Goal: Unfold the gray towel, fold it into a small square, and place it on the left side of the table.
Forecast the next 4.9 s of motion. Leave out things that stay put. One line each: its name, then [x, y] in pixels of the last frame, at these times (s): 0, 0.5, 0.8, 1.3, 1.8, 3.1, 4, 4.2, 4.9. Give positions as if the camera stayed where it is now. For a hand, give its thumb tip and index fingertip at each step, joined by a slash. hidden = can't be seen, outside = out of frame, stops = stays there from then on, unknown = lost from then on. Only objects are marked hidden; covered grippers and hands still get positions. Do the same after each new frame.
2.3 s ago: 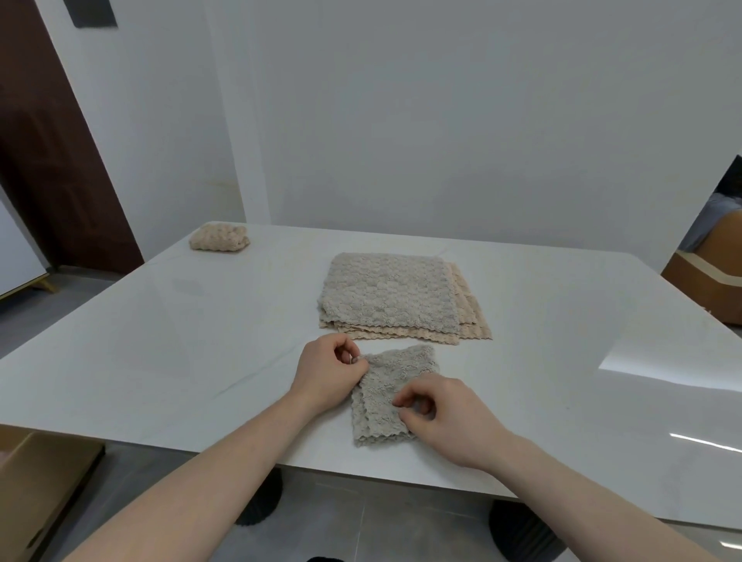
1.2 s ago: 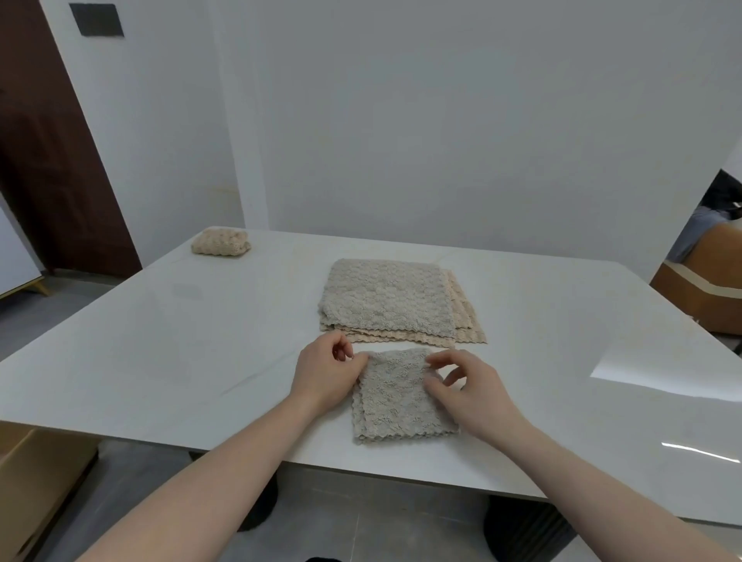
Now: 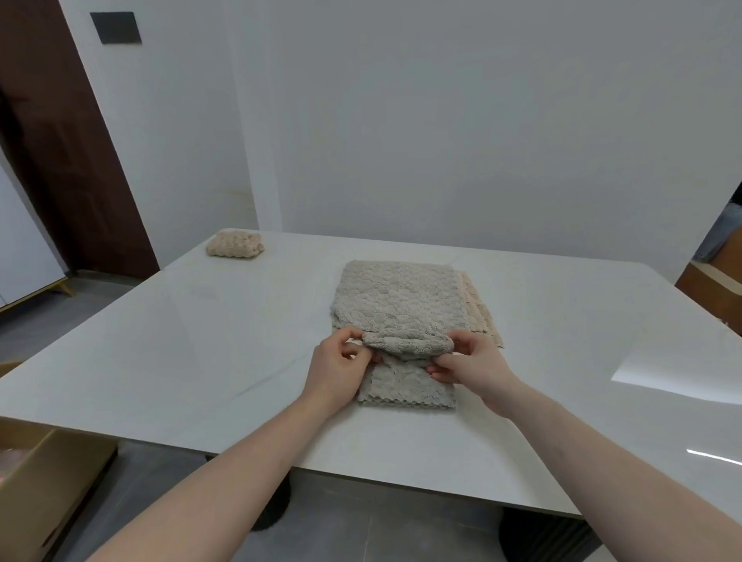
gray towel: [407, 369] [410, 369] [412, 376] [411, 375] [418, 376] [415, 374] [419, 379] [403, 344] [400, 261]
left hand: [369, 348]/[373, 343] [373, 361]/[374, 356] [374, 370]/[369, 371] [386, 390]/[389, 363] [387, 383]/[388, 378] [384, 369]/[373, 367] [382, 369]/[381, 370] [360, 325]/[355, 320] [356, 253]/[359, 251]
right hand: [439, 361]/[432, 348] [450, 383]/[440, 371] [452, 392]/[444, 382] [446, 394]/[428, 360] [453, 397]/[453, 391] [440, 392]/[451, 373] [453, 397]/[457, 381] [448, 377]/[451, 358] [426, 269]/[412, 262]

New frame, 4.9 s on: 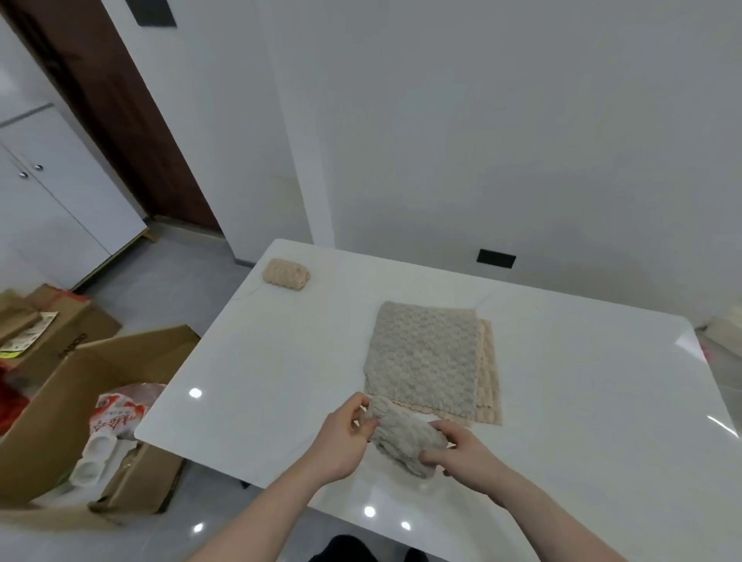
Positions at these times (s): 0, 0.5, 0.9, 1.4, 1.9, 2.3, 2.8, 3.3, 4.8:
gray towel: [405, 436] [352, 394] [302, 361] [285, 359] [260, 348] [257, 335] [260, 326] [255, 334] [263, 341]
left hand: [374, 417]/[376, 418] [329, 373]/[324, 373] [279, 381]/[276, 380] [257, 368]/[257, 370] [229, 344]/[225, 349] [229, 328]/[230, 332] [233, 314]/[238, 309] [236, 324]/[235, 325] [232, 343]/[252, 328]
right hand: [421, 457]/[414, 435] [359, 415]/[354, 404] [292, 383]/[300, 379] [284, 344]/[288, 355] [270, 344]/[270, 340] [264, 325]/[266, 335] [262, 310]/[284, 315] [270, 313]/[271, 323] [269, 337]/[265, 328]

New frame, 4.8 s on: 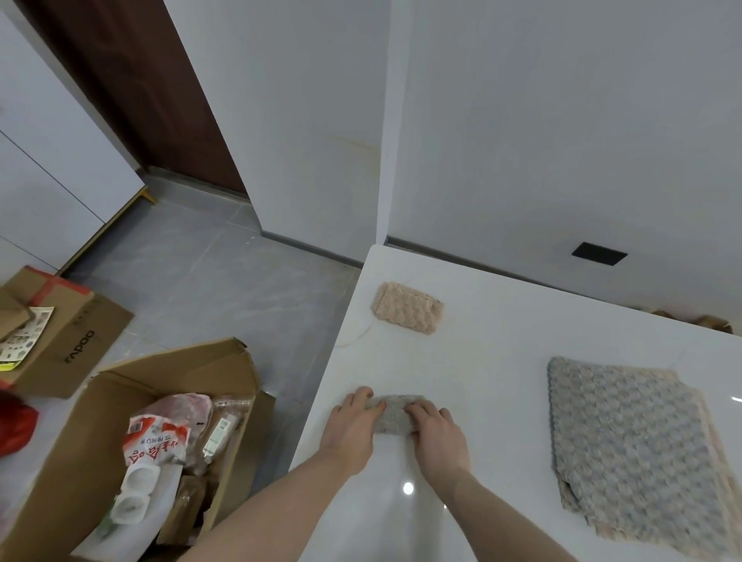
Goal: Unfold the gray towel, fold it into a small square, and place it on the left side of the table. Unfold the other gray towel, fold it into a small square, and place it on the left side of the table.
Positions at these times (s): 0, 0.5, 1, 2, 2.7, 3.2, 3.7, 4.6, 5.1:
gray towel: [395, 415] [385, 398] stops
gray towel: [633, 452] [633, 452] [633, 452] [633, 452] [633, 452] [638, 447] [732, 558] outside outside
left hand: [364, 429]/[383, 402] [364, 384]/[352, 389] [372, 405]/[376, 391] [510, 479]/[516, 451] outside/[618, 526] [671, 537]/[675, 530] outside outside outside
right hand: [421, 425]/[405, 405] [410, 388]/[413, 380] [403, 402]/[394, 391] [601, 524]/[600, 494] outside/[695, 533] outside outside outside outside

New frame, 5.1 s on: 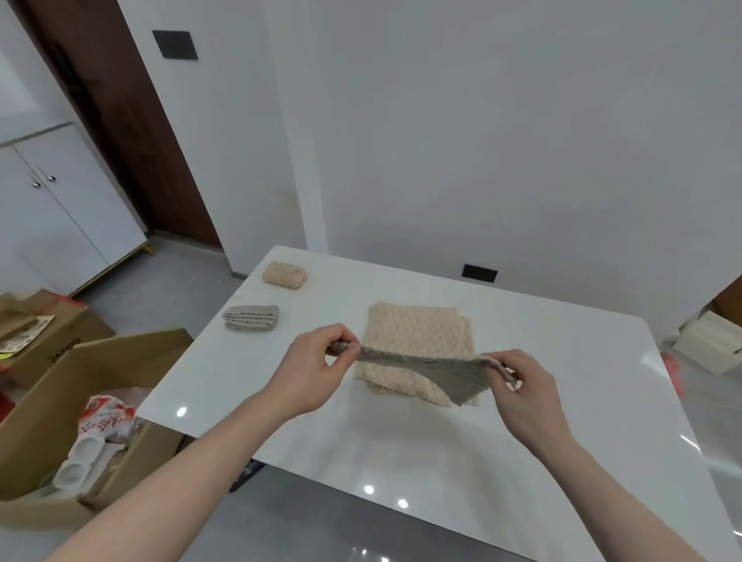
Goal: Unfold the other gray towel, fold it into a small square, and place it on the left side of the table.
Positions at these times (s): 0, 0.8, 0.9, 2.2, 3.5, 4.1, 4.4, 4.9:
gray towel: [431, 370] [405, 437] [406, 432] [415, 424] [421, 430] [416, 425] [419, 427] [412, 423]
left hand: [355, 347]/[358, 354] [358, 449]/[357, 448] [353, 453]/[357, 447] [358, 420]/[362, 409] [397, 462]/[397, 421] [356, 420]/[358, 402] [354, 420]/[358, 401] [350, 418]/[355, 397]
right hand: [487, 369]/[475, 365] [430, 465]/[434, 474] [430, 462]/[438, 473] [444, 446]/[450, 440] [427, 459]/[441, 428] [454, 454]/[464, 437] [456, 453]/[462, 456] [416, 422]/[419, 424]

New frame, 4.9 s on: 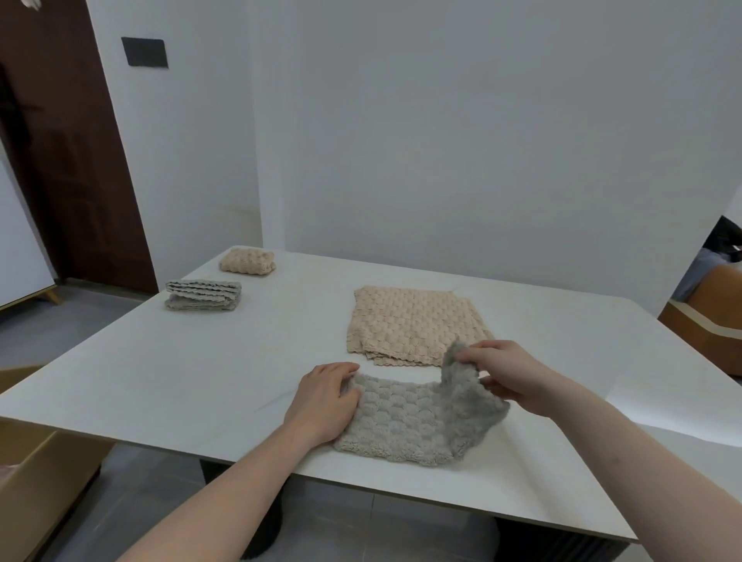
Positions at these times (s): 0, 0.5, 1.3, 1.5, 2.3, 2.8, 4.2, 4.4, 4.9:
gray towel: [424, 417] [384, 418] [383, 406] [384, 406] [385, 413] [387, 415] [394, 387] [393, 389] [387, 392]
left hand: [353, 384]/[357, 362] [347, 384]/[356, 364] [361, 385]/[350, 375] [364, 388]/[353, 355] [355, 396]/[361, 358] [361, 388]/[354, 365] [359, 374]/[365, 370] [356, 380]/[364, 377] [355, 372]/[352, 395]
right hand: [456, 357]/[457, 365] [373, 364]/[376, 357] [381, 448]/[374, 446] [381, 447]/[373, 448] [423, 401]/[419, 388] [409, 399]/[413, 393] [428, 390]/[421, 374] [432, 397]/[423, 387] [420, 391]/[422, 409]

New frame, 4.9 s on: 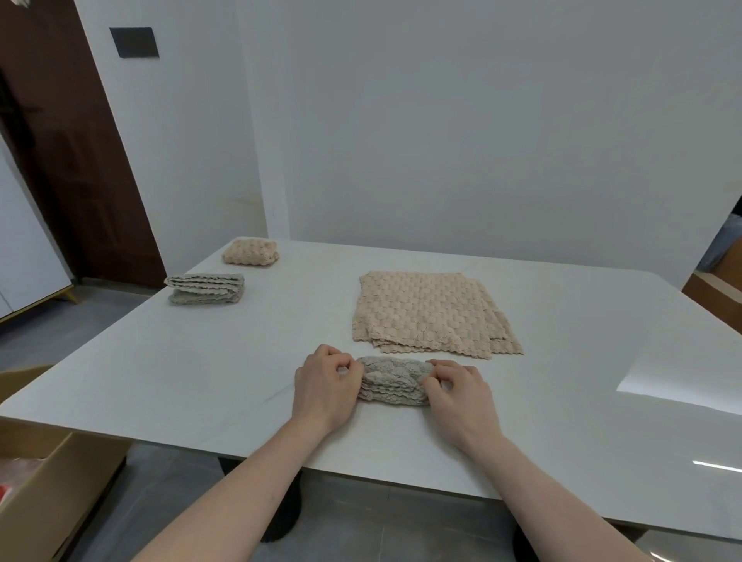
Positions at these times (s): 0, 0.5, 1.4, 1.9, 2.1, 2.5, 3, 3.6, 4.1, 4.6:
gray towel: [394, 380] [397, 380] [396, 381] [399, 382] [397, 381] [394, 381] [395, 382] [408, 360] [424, 342] [357, 316]
left hand: [360, 361]/[358, 384] [379, 379]/[358, 352] [376, 374]/[364, 357] [384, 394]/[387, 381] [382, 387]/[375, 387] [377, 375]/[356, 389] [370, 389]/[362, 382] [381, 360]/[366, 365] [393, 334]/[385, 343] [333, 320]/[324, 325]
right hand: [428, 378]/[431, 397] [420, 391]/[433, 367] [422, 388]/[427, 352] [416, 390]/[413, 378] [413, 387]/[414, 386] [416, 389]/[425, 396] [418, 397]/[426, 364] [440, 381]/[441, 376] [470, 365]/[466, 360] [389, 318]/[393, 315]

